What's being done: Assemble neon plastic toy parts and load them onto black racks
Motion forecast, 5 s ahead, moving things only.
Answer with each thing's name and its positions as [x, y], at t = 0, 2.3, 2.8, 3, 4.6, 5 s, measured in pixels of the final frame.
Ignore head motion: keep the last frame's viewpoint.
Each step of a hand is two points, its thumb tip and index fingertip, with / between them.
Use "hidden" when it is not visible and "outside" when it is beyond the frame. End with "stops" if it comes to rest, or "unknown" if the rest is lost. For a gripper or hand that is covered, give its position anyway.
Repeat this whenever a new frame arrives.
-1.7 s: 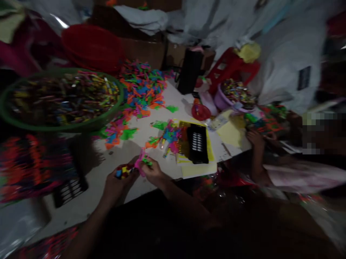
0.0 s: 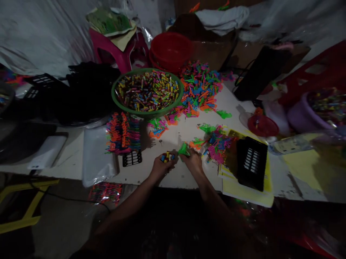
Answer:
green plastic toy part: hidden [174, 150] [178, 156] [183, 159] hidden hidden
right hand: [180, 153]/[184, 151] [191, 160]/[185, 156] [181, 153]/[177, 153] [185, 153]/[181, 156] [181, 166]/[187, 160] [177, 157]/[175, 154]

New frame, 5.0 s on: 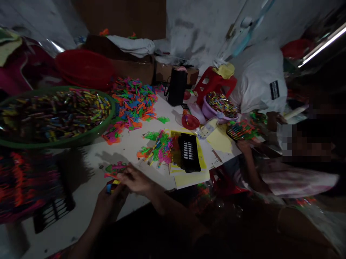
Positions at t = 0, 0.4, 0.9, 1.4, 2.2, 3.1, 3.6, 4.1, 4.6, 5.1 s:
bunch of shiny multicolored sticks: [112, 186] [116, 186] [116, 190] [121, 192] [90, 197] [100, 197] [104, 192] [109, 192] [102, 180] hidden
green and pink plastic toy parts: [115, 169] [115, 169] [115, 169] [115, 169] [123, 195] [127, 173] [127, 173] [126, 173] hidden hidden
heap of neon plastic toy parts: hidden hidden hidden hidden hidden hidden hidden hidden [129, 109] [134, 116]
left hand: [128, 184]/[124, 184] [126, 183]/[125, 178] [126, 191]/[126, 192] [131, 192]/[131, 194] [99, 186]/[96, 182] [112, 192]/[112, 184] [118, 189]/[117, 182] [123, 189]/[125, 183] [113, 173]/[113, 171] unknown
right hand: [117, 179]/[117, 176] [130, 164]/[133, 166] [125, 169]/[130, 172] [129, 169]/[134, 173] [129, 215]/[123, 193] [126, 173]/[129, 174] [126, 172]/[126, 175] [125, 174]/[126, 178] [147, 115]/[154, 108] [124, 112]/[133, 108]

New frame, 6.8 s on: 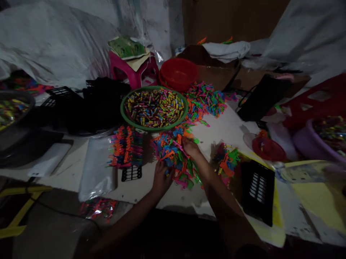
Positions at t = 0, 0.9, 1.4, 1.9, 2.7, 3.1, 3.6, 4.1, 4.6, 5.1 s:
bunch of shiny multicolored sticks: [166, 171] [157, 182] [162, 184] [167, 171] [171, 184] [174, 183] [178, 187] [178, 192] [162, 175] [166, 177]
green and pink plastic toy parts: hidden [182, 185] [182, 187] [181, 193] [190, 182] [196, 180] [197, 178] [198, 183] hidden hidden
pink and green plastic toy parts: hidden hidden hidden hidden hidden hidden hidden hidden [181, 185] [204, 192]
left hand: [173, 170]/[173, 168] [170, 182]/[166, 182] [173, 182]/[171, 180] [177, 172]/[175, 169] [178, 178]/[177, 177] [183, 185]/[177, 186] [188, 189]/[187, 180] [190, 193]/[189, 186] [168, 171]/[167, 172] [181, 183]/[183, 180]
right hand: [183, 141]/[184, 137] [181, 191]/[182, 181] [174, 204]/[185, 183] [184, 201]/[181, 192] [188, 191]/[183, 197] [193, 185]/[189, 182] [195, 185]/[190, 185] [191, 188]/[186, 191] [181, 191]/[188, 175] [195, 193]/[191, 190]

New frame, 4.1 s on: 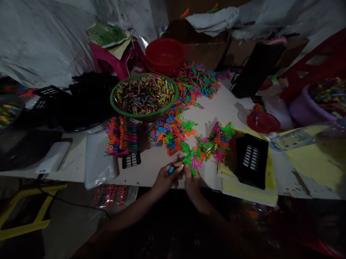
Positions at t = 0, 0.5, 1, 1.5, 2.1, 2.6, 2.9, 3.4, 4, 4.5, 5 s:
bunch of shiny multicolored sticks: [173, 169] [158, 158] [161, 159] [165, 160] [170, 164] [173, 166] [179, 171] hidden hidden [174, 162] [176, 163]
pink and green plastic toy parts: hidden [177, 164] [198, 166] [182, 162] [187, 157] [188, 157] [191, 162] hidden hidden hidden hidden
green plastic toy part: hidden hidden [186, 147] [186, 147] [186, 147] [186, 147] [186, 147] [186, 148] [180, 182] [189, 152] [188, 153]
left hand: [183, 168]/[183, 164] [163, 153]/[163, 155] [175, 161]/[178, 160] [173, 158]/[172, 160] unknown
right hand: [185, 165]/[181, 168] [177, 169]/[183, 155] [189, 169]/[186, 166] [181, 166]/[177, 166] [187, 158]/[182, 163] [187, 161]/[184, 170] [188, 165]/[183, 175] [188, 152]/[190, 147] [188, 176]/[181, 166] [190, 158]/[185, 159] [188, 160]/[184, 163]

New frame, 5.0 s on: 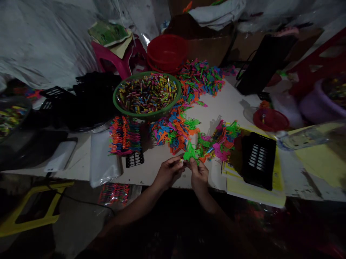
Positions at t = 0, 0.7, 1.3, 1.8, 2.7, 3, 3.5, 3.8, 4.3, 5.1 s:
handful of shiny multicolored sticks: hidden hidden hidden [149, 100] [181, 160] [182, 158] [178, 157] [178, 158] [173, 160] [176, 157]
left hand: [184, 163]/[183, 158] [169, 153]/[167, 143] [155, 152]/[152, 141] [154, 151]/[153, 141] [180, 171]/[176, 153] [182, 173]/[181, 156] [178, 164]/[179, 157] [177, 160]/[180, 157] [174, 155]/[177, 153] [169, 156]/[171, 154]
right hand: [191, 160]/[187, 163] [203, 145]/[214, 134] [163, 100]/[164, 95] [148, 103]/[148, 99] [183, 154]/[182, 156] [176, 156]/[178, 156] [178, 154]/[179, 154] [178, 158]/[178, 152] [177, 164]/[172, 153] [183, 152]/[184, 151]

